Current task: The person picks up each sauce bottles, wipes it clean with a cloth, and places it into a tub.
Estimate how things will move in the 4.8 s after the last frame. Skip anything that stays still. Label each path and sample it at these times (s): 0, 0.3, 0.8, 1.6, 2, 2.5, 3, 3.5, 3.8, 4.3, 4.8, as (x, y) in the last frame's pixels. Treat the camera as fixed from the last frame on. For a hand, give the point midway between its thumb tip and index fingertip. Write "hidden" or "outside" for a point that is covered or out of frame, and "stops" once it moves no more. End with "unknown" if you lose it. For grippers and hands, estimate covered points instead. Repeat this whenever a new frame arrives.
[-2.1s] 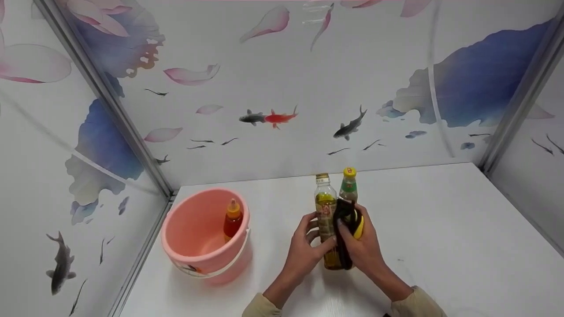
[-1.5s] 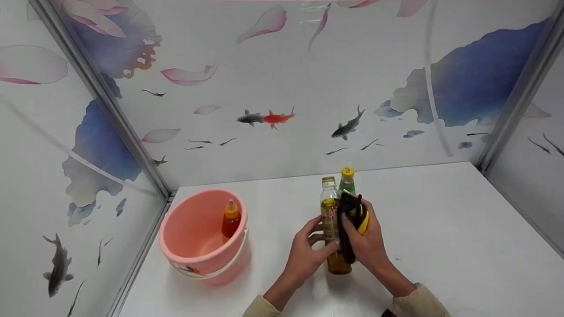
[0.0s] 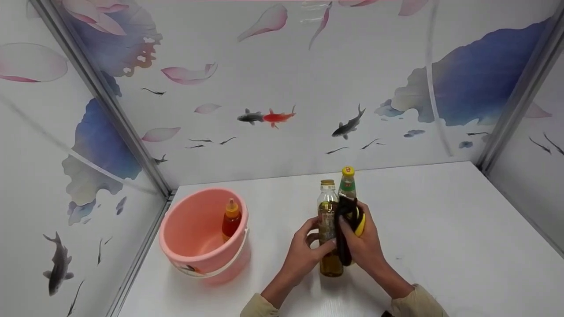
glass oil bottle with gold cap: (328, 226) (326, 223) (312, 210) (268, 195) (227, 189) (213, 195) (220, 203) (223, 209) (226, 214) (223, 220) (223, 228)
black and yellow cloth: (349, 221) (348, 221) (339, 229) (336, 232) stops
left hand: (335, 226) (333, 222) (320, 211) (274, 198) (234, 192) (222, 198) (227, 203) (229, 206) (233, 208) (236, 208) (234, 204)
right hand: (345, 210) (344, 211) (334, 220) stops

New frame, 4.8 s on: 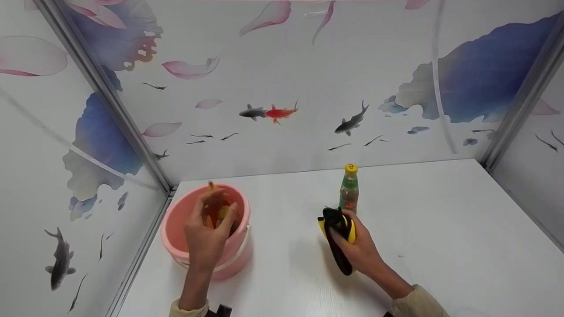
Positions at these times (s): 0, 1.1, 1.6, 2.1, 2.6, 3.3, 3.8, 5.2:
green-labelled sauce bottle with yellow cap: (349, 195) (349, 195) (349, 195) (349, 195) (346, 197) (331, 208) (327, 214) (325, 210)
black and yellow cloth: (337, 230) (348, 229) (364, 226) (370, 222) (372, 221) (359, 215) (347, 208) (346, 213)
left hand: (236, 200) (325, 205) (343, 200) (351, 192) (351, 196) (337, 206) (334, 214) (330, 207)
right hand: (336, 221) (345, 220) (360, 217) (367, 213) (368, 212) (356, 207) (343, 198) (341, 205)

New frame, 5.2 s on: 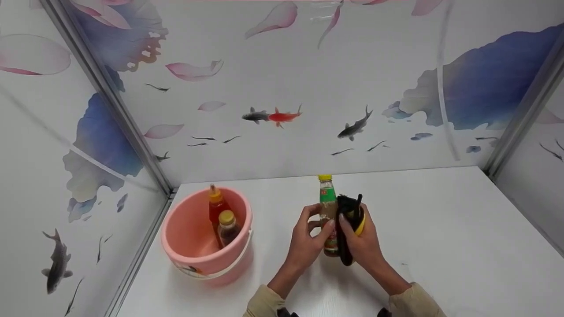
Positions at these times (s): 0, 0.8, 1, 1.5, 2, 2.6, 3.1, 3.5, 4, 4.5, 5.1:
green-labelled sauce bottle with yellow cap: (329, 216) (341, 226) (336, 220) (327, 212) (332, 216) (339, 223) (331, 214) (329, 213) (333, 218) (340, 223) (330, 213)
black and yellow cloth: (350, 219) (359, 212) (355, 215) (348, 221) (352, 218) (358, 213) (352, 216) (351, 218) (354, 216) (359, 213) (352, 217)
left hand: (334, 213) (346, 224) (340, 219) (331, 211) (336, 215) (343, 224) (335, 216) (332, 215) (338, 220) (344, 225) (335, 215)
right hand: (344, 211) (354, 205) (350, 208) (344, 213) (348, 210) (354, 205) (348, 209) (347, 209) (350, 208) (355, 204) (348, 209)

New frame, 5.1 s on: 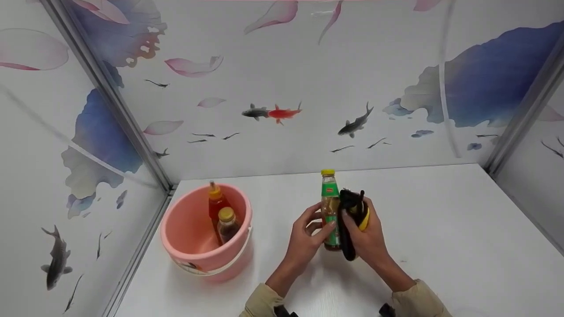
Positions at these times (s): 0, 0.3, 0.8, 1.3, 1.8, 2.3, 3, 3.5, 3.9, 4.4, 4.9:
green-labelled sauce bottle with yellow cap: (330, 210) (331, 211) (336, 220) (339, 221) (330, 211) (328, 211) (336, 219) (331, 214) (326, 208) (331, 215) (337, 222)
left hand: (335, 212) (335, 213) (341, 221) (344, 223) (334, 214) (332, 214) (342, 221) (335, 215) (330, 211) (337, 218) (343, 223)

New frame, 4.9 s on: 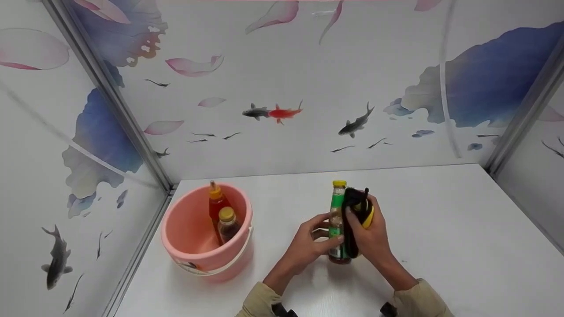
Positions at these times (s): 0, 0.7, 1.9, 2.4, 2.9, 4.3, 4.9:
green-labelled sauce bottle with yellow cap: (337, 222) (327, 209) (339, 223) (335, 218) (324, 209) (335, 222) (325, 210)
black and yellow cloth: (356, 212) (349, 217) (357, 212) (355, 213) (346, 219) (354, 214) (346, 219)
left hand: (343, 223) (331, 211) (344, 225) (340, 220) (330, 210) (341, 222) (327, 210)
right hand: (353, 204) (345, 208) (353, 204) (351, 204) (343, 210) (350, 206) (343, 211)

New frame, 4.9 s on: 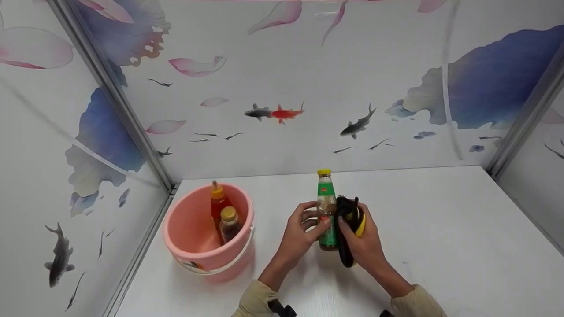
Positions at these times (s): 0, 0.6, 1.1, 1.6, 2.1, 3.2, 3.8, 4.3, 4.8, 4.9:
green-labelled sauce bottle with yellow cap: (327, 210) (332, 218) (338, 226) (336, 223) (327, 212) (339, 225) (332, 215) (328, 213) (334, 225) (335, 227)
black and yellow cloth: (347, 220) (351, 219) (356, 216) (356, 216) (348, 220) (358, 214) (352, 218) (349, 221) (354, 218) (357, 216)
left hand: (329, 211) (335, 218) (342, 227) (341, 224) (330, 212) (344, 224) (335, 215) (331, 212) (343, 226) (344, 227)
right hand: (344, 211) (347, 210) (351, 207) (352, 207) (345, 212) (355, 205) (348, 209) (345, 211) (349, 209) (351, 208)

